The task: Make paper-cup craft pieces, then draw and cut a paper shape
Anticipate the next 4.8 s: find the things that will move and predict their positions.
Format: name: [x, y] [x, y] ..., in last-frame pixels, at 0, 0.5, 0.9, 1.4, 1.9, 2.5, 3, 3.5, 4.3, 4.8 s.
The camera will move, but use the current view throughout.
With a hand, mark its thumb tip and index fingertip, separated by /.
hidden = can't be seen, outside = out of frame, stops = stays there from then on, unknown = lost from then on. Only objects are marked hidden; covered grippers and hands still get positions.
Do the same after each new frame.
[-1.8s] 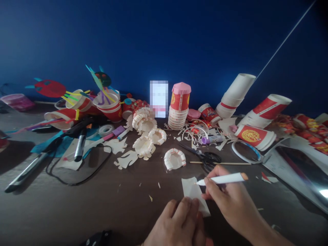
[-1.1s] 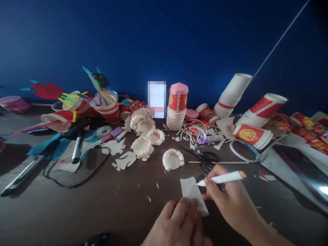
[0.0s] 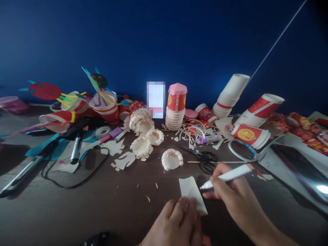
white marker with orange end: [227, 177] [227, 185] [214, 187] [212, 187] [212, 188] [213, 192] [241, 174] [219, 186] [213, 183] [212, 184]
left hand: [198, 225]/[198, 216] [203, 232]/[197, 221] [200, 229]/[198, 220] [202, 231]/[197, 218] [200, 227]/[197, 218] [201, 230]/[198, 217] [199, 226]/[197, 216] [205, 234]/[197, 212] [200, 230]/[196, 216] [201, 231]/[197, 215]
right hand: [208, 175]/[214, 185] [208, 180]/[208, 187] [200, 185]/[203, 193] [197, 184]/[200, 192] [197, 187]/[200, 195] [199, 193]/[203, 201] [222, 167]/[223, 174] [204, 183]/[205, 192] [199, 179]/[201, 189] [198, 183]/[200, 192]

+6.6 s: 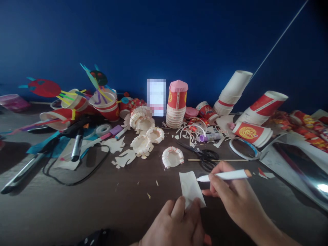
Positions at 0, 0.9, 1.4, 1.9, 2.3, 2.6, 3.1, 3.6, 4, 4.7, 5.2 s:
white marker with orange end: [224, 176] [221, 177] [221, 180] [221, 181] [228, 177] [227, 178] [219, 183] [217, 187] [216, 186] [215, 186] [214, 188]
orange marker cap: [208, 239] [208, 240] [208, 240] [207, 240] [207, 239] [204, 231] [204, 236] stops
left hand: [203, 229]/[198, 215] [203, 229]/[199, 214] [203, 229]/[198, 214] [203, 229]/[198, 215] [201, 227]/[198, 214] [199, 221]/[197, 208] [198, 229]/[196, 212] [198, 228]/[196, 212] [201, 229]/[196, 210] [201, 230]/[197, 210] [198, 232]/[197, 210]
right hand: [208, 171]/[214, 183] [206, 174]/[209, 182] [206, 179]/[210, 187] [208, 182]/[213, 190] [212, 177]/[217, 186] [209, 176]/[215, 186] [204, 180]/[207, 191] [203, 184]/[207, 196] [203, 182]/[206, 195] [201, 183]/[205, 195] [200, 185]/[203, 196]

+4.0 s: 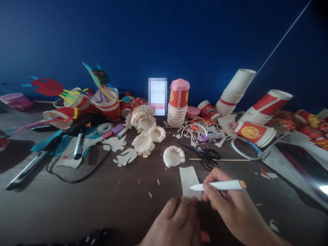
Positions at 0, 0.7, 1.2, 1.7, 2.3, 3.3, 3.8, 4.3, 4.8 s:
white marker with orange end: [218, 186] [217, 186] [216, 188] [214, 190] [214, 191] [218, 187] [222, 183] [224, 178] [224, 176]
right hand: [204, 181]/[207, 194] [203, 182]/[207, 194] [201, 184]/[205, 195] [201, 187]/[203, 196] [201, 188]/[204, 198] [205, 184]/[211, 196] [208, 182]/[213, 191] [210, 177]/[215, 187] [209, 175]/[215, 183]

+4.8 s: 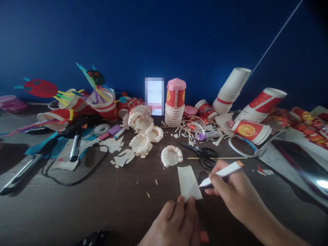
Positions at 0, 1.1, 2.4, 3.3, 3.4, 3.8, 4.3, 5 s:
white marker with orange end: [221, 174] [220, 177] [227, 175] [219, 176] [220, 176] [218, 181] [215, 183] [214, 182]
right hand: [207, 173]/[212, 182] [206, 174]/[210, 184] [212, 170]/[218, 183] [204, 172]/[207, 181] [206, 172]/[209, 182] [204, 177]/[208, 190] [202, 180]/[206, 193] [200, 179]/[205, 191]

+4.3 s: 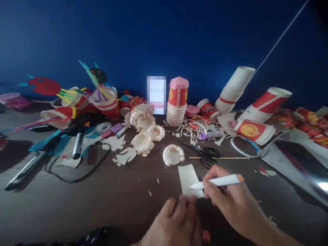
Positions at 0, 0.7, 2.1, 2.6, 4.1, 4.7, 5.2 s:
white marker with orange end: [217, 182] [216, 182] [217, 182] [224, 178] [215, 182] [215, 184] [213, 188]
right hand: [204, 180]/[208, 192] [202, 179]/[207, 191] [203, 179]/[207, 191] [209, 174]/[211, 185] [201, 179]/[204, 187] [202, 181]/[205, 192] [201, 185]/[204, 194]

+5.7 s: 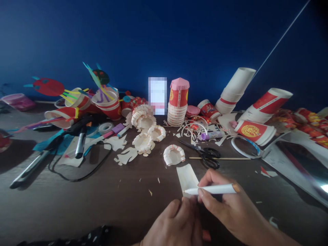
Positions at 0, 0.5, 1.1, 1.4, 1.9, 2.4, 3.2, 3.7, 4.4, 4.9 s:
white marker with orange end: [213, 190] [213, 190] [230, 178] [226, 178] [221, 180] [223, 176] [222, 173] [221, 181] [217, 183] [217, 183]
right hand: [201, 189]/[204, 197] [201, 189]/[205, 198] [213, 175]/[217, 188] [212, 173]/[219, 187] [208, 177]/[215, 189] [211, 173]/[216, 185] [210, 171]/[214, 183] [207, 178]/[205, 186] [202, 181]/[206, 190] [203, 181]/[207, 190]

